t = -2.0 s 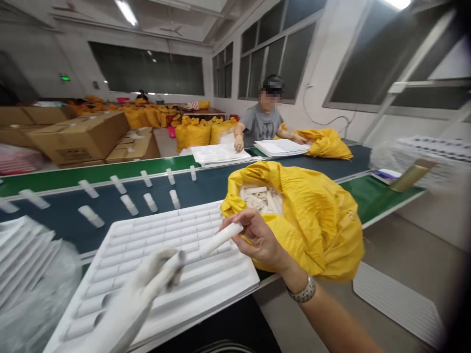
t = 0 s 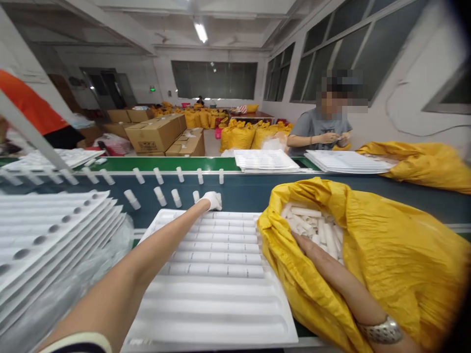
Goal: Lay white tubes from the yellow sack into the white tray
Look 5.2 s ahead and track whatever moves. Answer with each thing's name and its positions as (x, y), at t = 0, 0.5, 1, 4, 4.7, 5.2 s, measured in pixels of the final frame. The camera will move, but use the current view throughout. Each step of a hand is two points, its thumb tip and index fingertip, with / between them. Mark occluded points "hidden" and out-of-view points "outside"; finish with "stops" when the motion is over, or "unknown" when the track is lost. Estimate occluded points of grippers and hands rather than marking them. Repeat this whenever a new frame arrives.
white plastic tube: (201, 232) (184, 204) stops
white plastic tube: hidden (304, 227) (259, 253) (182, 203) stops
white plastic tube: hidden hidden hidden (277, 264) (268, 288) (262, 290)
right hand: (298, 237)/(289, 233) (297, 233)/(297, 228) (261, 276)/(251, 258) (280, 283)/(267, 256) (269, 314)/(270, 295) (251, 301)/(261, 297)

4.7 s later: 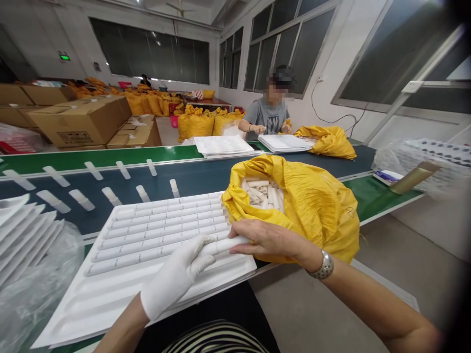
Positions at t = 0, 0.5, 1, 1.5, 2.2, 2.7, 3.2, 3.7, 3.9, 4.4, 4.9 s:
white plastic tube: (231, 242) (228, 246) (197, 211) (177, 188) stops
white plastic tube: hidden hidden hidden (261, 189) (351, 169) hidden hidden (225, 268) (222, 257) (189, 202) (172, 176)
short white tube sleeve: hidden hidden hidden hidden (217, 231) (214, 235) (210, 254) (221, 270) (219, 268) hidden hidden
right hand: (231, 253)/(231, 243) (218, 252)/(226, 248) (252, 204)/(254, 209) (260, 206)/(254, 199) (257, 221)/(247, 215) (246, 224)/(247, 211) (239, 248)/(237, 234) (230, 276)/(237, 266) (225, 277)/(230, 263) (254, 212)/(252, 216) (250, 210)/(249, 216)

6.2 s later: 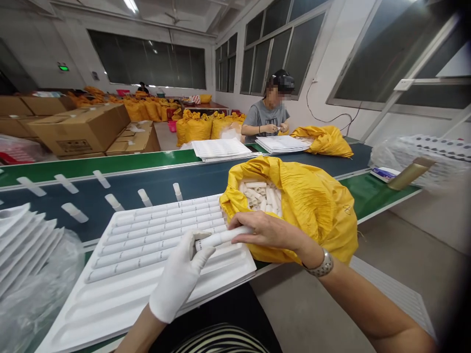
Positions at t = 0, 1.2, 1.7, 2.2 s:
white plastic tube: (234, 233) (194, 178) (189, 182) (185, 186)
left hand: (215, 243)/(211, 238) (199, 194)/(197, 196) unknown
right hand: (232, 242)/(228, 233) (247, 199)/(247, 201) unknown

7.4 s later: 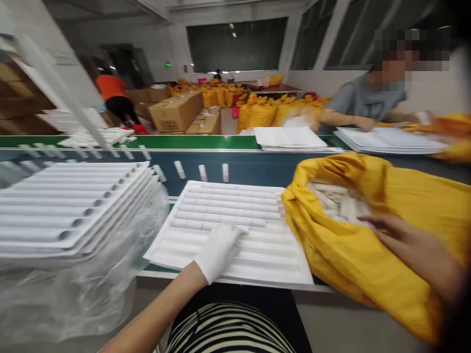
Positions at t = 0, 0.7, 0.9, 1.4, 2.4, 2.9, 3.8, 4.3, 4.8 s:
white plastic tube: hidden hidden hidden hidden (313, 254) (227, 165) (239, 171) stops
short white tube sleeve: (240, 229) (240, 229) (245, 224) (269, 245) hidden hidden hidden hidden hidden
white plastic tube: hidden hidden hidden hidden hidden hidden (336, 222) (347, 228) (341, 236)
short white tube sleeve: hidden hidden hidden hidden hidden hidden (240, 220) (256, 222) (274, 228)
left hand: (236, 248)/(245, 235) (239, 228)/(235, 233) (246, 228)/(246, 220) (273, 248)/(277, 241) (269, 272)/(267, 275) (240, 167)/(236, 166) (244, 228)/(248, 228) (251, 225)/(251, 226) (274, 233)/(279, 230)
right hand: (362, 222)/(357, 221) (330, 227)/(323, 218) (324, 233)/(316, 219) (281, 264)/(290, 251) (288, 279)/(278, 253) unknown

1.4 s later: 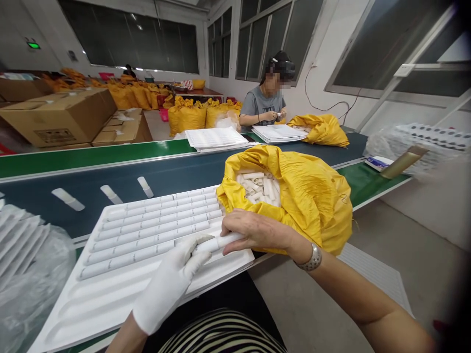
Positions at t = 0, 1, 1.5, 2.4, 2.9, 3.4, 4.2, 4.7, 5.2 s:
white plastic tube: (230, 239) (182, 256) (146, 178) (152, 184) stops
white plastic tube: hidden hidden hidden (241, 207) (243, 210) (241, 218) (222, 252) (177, 207) (150, 181)
short white tube sleeve: hidden hidden hidden (183, 231) (200, 226) (210, 227) (211, 256) hidden hidden
left hand: (211, 247)/(217, 237) (213, 271)/(214, 274) (172, 175)/(168, 175) (189, 238)/(194, 235) (196, 231)/(195, 232) (211, 232)/(217, 227) (217, 257)/(221, 250) unknown
right hand: (221, 258)/(227, 242) (225, 269)/(217, 249) unknown

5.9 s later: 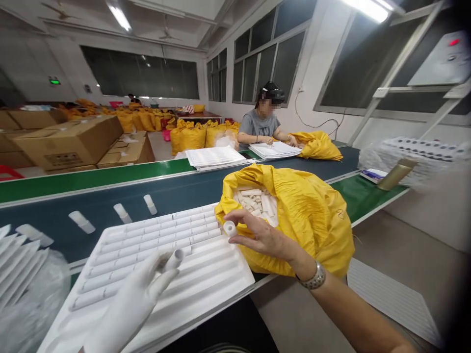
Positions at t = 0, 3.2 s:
left hand: (179, 263)/(178, 262) (157, 274)/(164, 267)
right hand: (231, 241)/(222, 224) (215, 250)/(211, 241)

